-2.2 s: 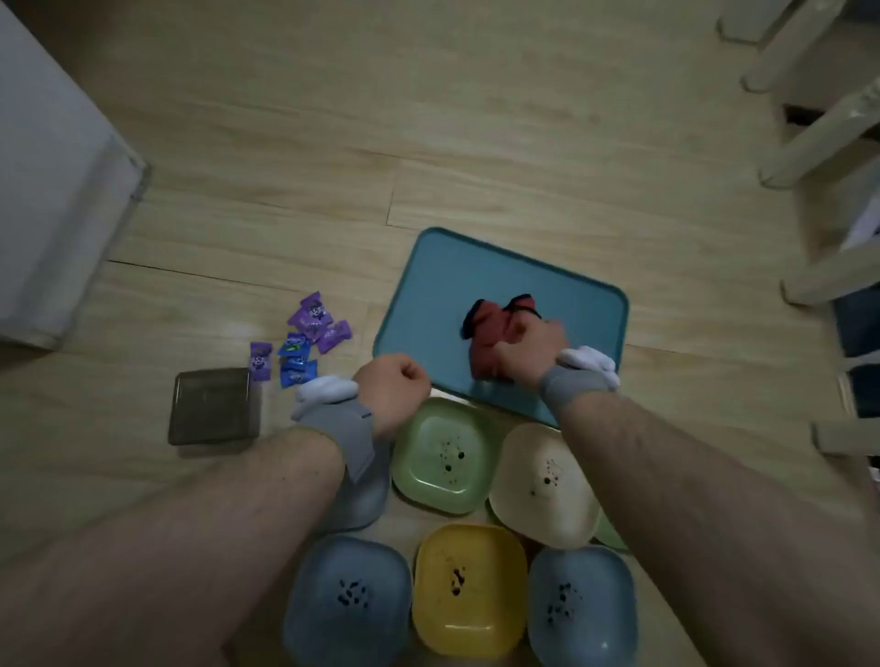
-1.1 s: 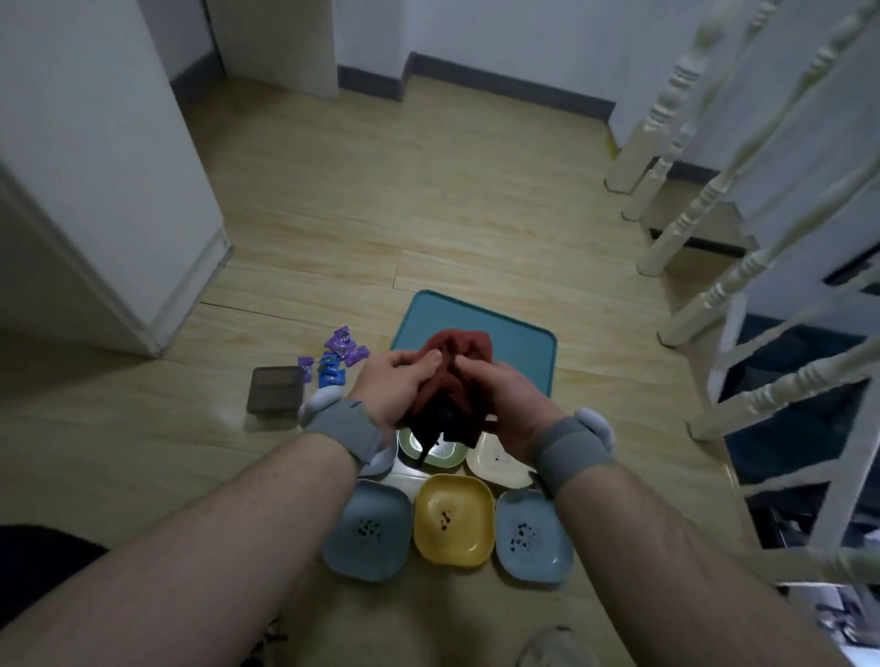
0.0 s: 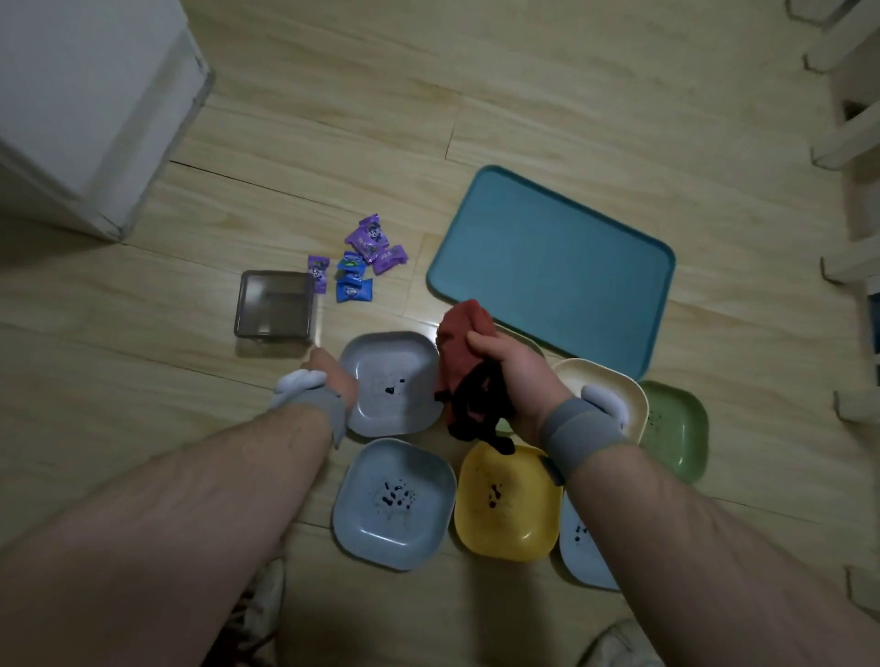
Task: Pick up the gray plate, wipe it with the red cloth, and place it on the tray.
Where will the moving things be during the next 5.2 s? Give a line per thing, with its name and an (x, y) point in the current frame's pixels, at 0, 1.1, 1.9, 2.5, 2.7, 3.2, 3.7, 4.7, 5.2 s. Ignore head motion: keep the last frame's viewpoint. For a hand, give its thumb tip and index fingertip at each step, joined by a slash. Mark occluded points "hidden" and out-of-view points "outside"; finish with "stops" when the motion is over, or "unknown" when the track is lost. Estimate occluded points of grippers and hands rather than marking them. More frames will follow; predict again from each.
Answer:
red cloth with black trim: (470, 369) hidden (657, 448) (710, 413) (473, 649) (687, 322) (830, 273) (504, 539) (553, 422)
gray square plate: (390, 384) (504, 293) (625, 352) (597, 395) (619, 293) (627, 319) (658, 345) (662, 261) (590, 302)

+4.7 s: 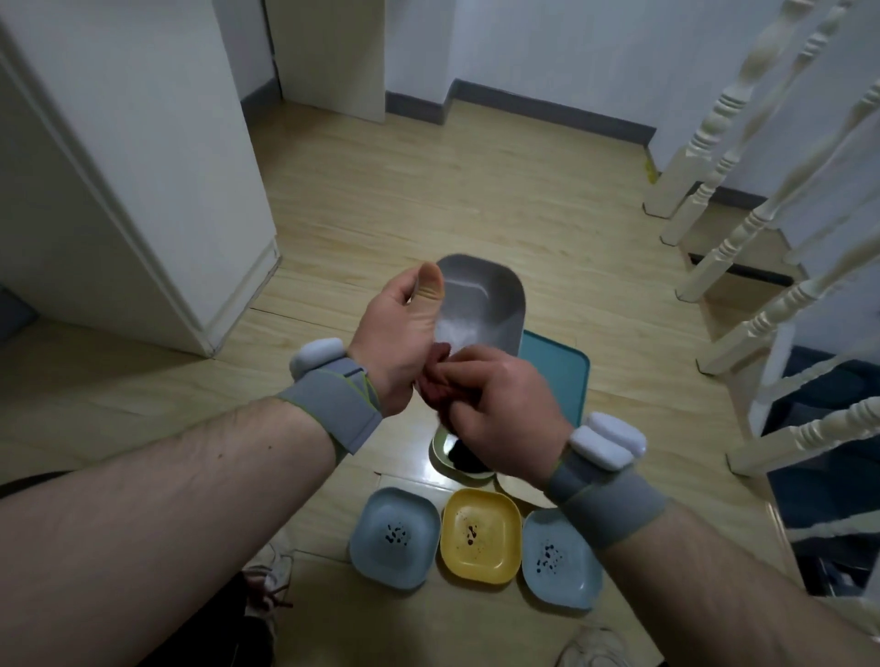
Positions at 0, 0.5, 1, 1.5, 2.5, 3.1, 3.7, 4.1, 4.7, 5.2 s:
red cloth with black trim: (437, 388) (464, 389) (441, 392) (440, 384) (469, 393) (444, 376) (441, 384) (472, 384) (439, 376) (504, 342)
gray square plate: (470, 323) (463, 338) (458, 343) (470, 315) (462, 353) (471, 303) (474, 324) (475, 331) (465, 315) (486, 372)
left hand: (440, 258)/(454, 274) (434, 260)/(454, 289) (433, 260)/(458, 301) (455, 342)/(472, 312) (451, 339)/(463, 318) (459, 327)/(495, 312) (464, 334)/(475, 322) (474, 313)/(489, 320) (444, 296)/(482, 307) (473, 310)/(513, 333)
right hand: (450, 398)/(423, 380) (486, 420)/(468, 406) (450, 450)/(452, 404) (434, 419)/(440, 399) (479, 439)/(482, 416) (449, 419)/(447, 387) (449, 424)/(449, 397) (474, 425)/(481, 409) (458, 425)/(458, 402) (490, 348)/(492, 352)

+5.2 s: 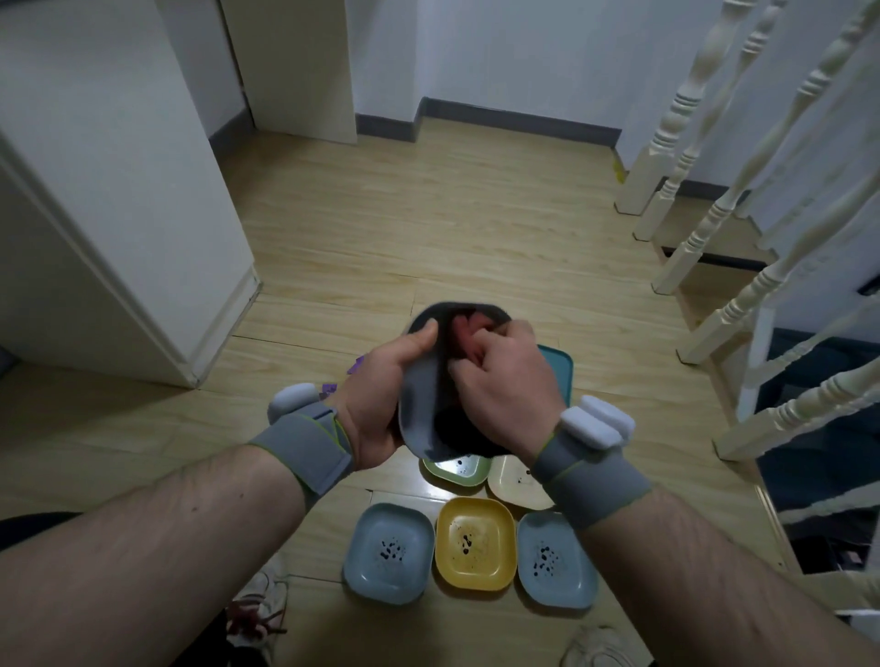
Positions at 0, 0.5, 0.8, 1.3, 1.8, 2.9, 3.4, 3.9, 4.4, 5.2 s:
red cloth with black trim: (467, 351) (465, 374) (431, 369) (487, 349) (469, 397) (443, 352) (502, 339) (412, 373) (473, 359) (509, 382)
gray square plate: (451, 381) (440, 356) (446, 364) (390, 322) (410, 327) (426, 396) (449, 376) (411, 328) (408, 314) (418, 401)
left hand: (433, 322)/(475, 341) (391, 296)/(449, 319) (407, 305)/(456, 332) (352, 283)/(397, 294) (373, 303)/(388, 313) (439, 359)/(457, 358) (430, 349)/(444, 352) (381, 323)/(424, 338) (364, 308)/(401, 309) (408, 351)/(415, 357)
right hand: (454, 358)/(457, 361) (460, 382)/(464, 381) (432, 393)/(431, 383) (486, 369)/(483, 349) (473, 416)/(459, 367) (459, 377)/(429, 316) (508, 326)/(488, 280) (422, 407)/(387, 361) (482, 368)/(473, 309) (500, 350)/(473, 318)

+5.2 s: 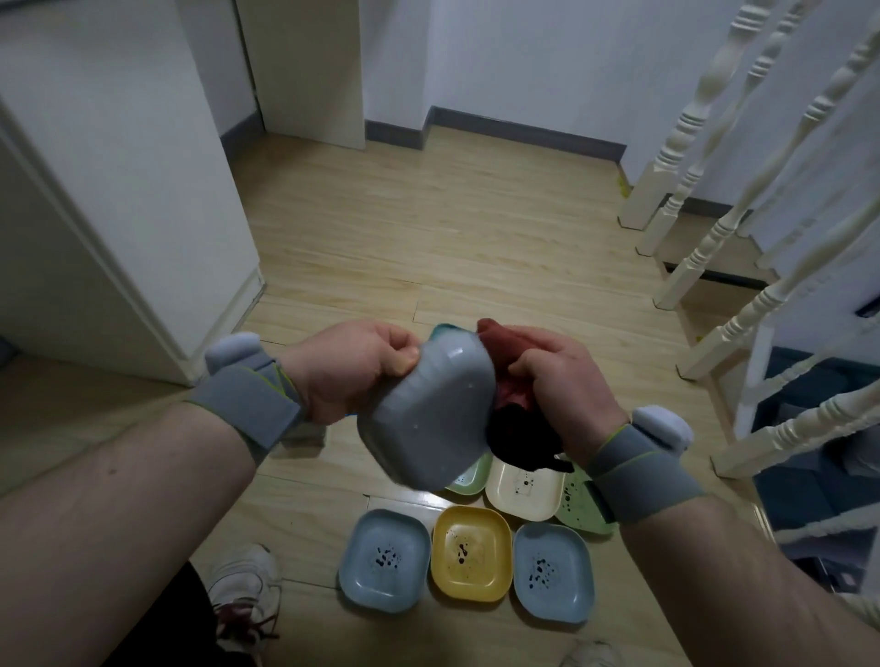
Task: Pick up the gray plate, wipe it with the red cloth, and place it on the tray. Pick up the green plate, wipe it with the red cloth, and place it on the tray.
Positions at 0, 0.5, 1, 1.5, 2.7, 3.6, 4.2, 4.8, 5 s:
red cloth with black trim: (514, 392) (468, 362) (493, 351) (466, 362) (501, 405) (500, 429) (536, 390) (585, 379) (546, 397)
gray square plate: (429, 408) (428, 329) (445, 358) (435, 342) (462, 353) (449, 369) (449, 369) (449, 369) hidden
green square plate: (470, 477) (470, 477) (470, 477) (470, 477) (470, 477) (456, 456) (460, 388) (448, 327) (434, 349)
left hand: (416, 358)/(423, 364) (387, 314)/(420, 310) (404, 330)/(434, 326) (392, 316)/(424, 321) (435, 388)/(444, 386) (434, 443)/(422, 444) (426, 395)/(420, 391) (399, 351)/(406, 305) (389, 368)/(410, 312)
right hand: (507, 360)/(481, 327) (482, 378)/(464, 324) (497, 360)/(482, 313) (476, 382)/(459, 334) (500, 391)/(498, 385) (499, 413)/(496, 404) (533, 370)/(529, 361) (580, 354)/(558, 304) (537, 378)/(520, 323)

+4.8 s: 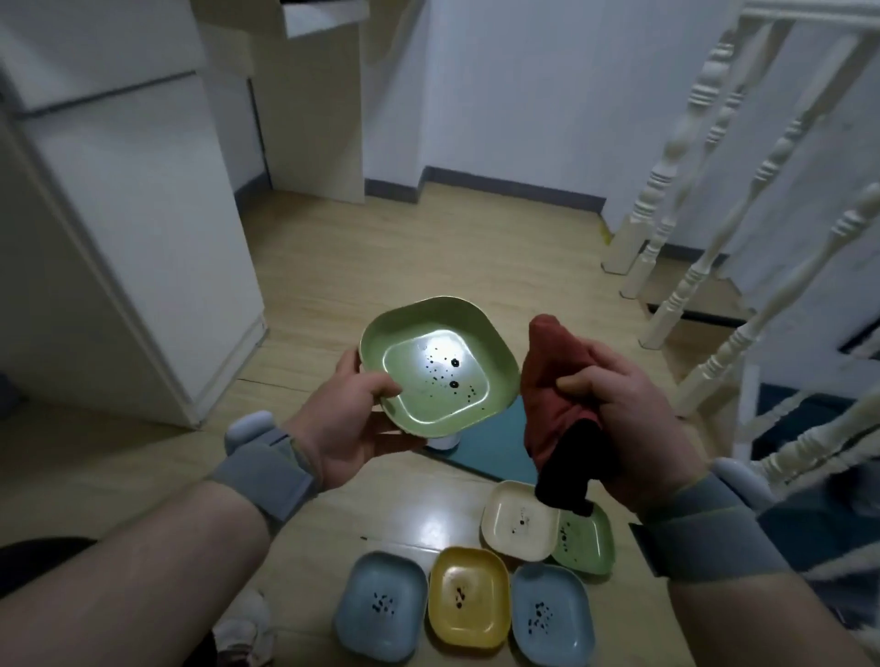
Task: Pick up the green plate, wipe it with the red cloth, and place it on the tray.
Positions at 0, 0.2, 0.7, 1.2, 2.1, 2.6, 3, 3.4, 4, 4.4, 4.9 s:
red cloth with black trim: (560, 410) (527, 426) (512, 406) (462, 431) (483, 449) (458, 459) (511, 449) (462, 427) (498, 425) (445, 482) (464, 466)
green square plate: (440, 366) (429, 386) (434, 402) (474, 414) (452, 405) (452, 404) (451, 409) (461, 443) (469, 438) (466, 429) (458, 424)
left hand: (397, 389)/(403, 347) (388, 404)/(407, 353) (402, 370)/(440, 371) (450, 377)/(470, 378) (414, 339)/(444, 350) (417, 344)/(441, 351) (419, 344)/(443, 352) (435, 370)/(466, 390) (442, 371)/(469, 379) (433, 368)/(457, 373) (428, 366)/(448, 362)
right hand: (555, 388)/(534, 345) (518, 409)/(502, 362) (500, 386)/(483, 349) (451, 414)/(445, 397) (478, 449)/(476, 445) (452, 462)/(440, 450) (500, 423)/(482, 421) (468, 451)/(448, 404) (492, 413)/(475, 405) (449, 481)/(421, 464) (462, 469)/(456, 462)

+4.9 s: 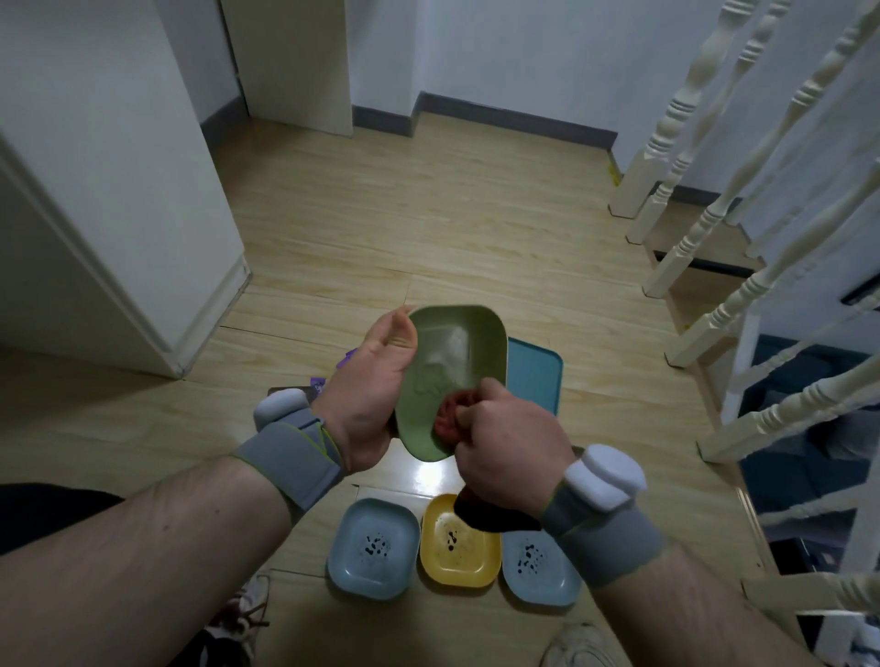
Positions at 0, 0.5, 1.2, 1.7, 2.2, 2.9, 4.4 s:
red cloth with black trim: (455, 422) (513, 386) (488, 415) (422, 380) (458, 366) (486, 369) (429, 412)
green square plate: (448, 378) (430, 358) (433, 363) (450, 359) (450, 379) (444, 391) (465, 387)
left hand: (414, 312)/(439, 309) (386, 296)/(411, 288) (393, 302)/(419, 296) (397, 308)/(425, 309) (412, 312)/(439, 308) (406, 319)/(431, 323) (412, 326)/(440, 334)
right hand: (453, 426)/(447, 417) (519, 355)/(495, 318) (489, 385)/(461, 362) (411, 407)/(429, 377) (446, 393)/(454, 306) (486, 387)/(472, 334) (411, 444)/(395, 393)

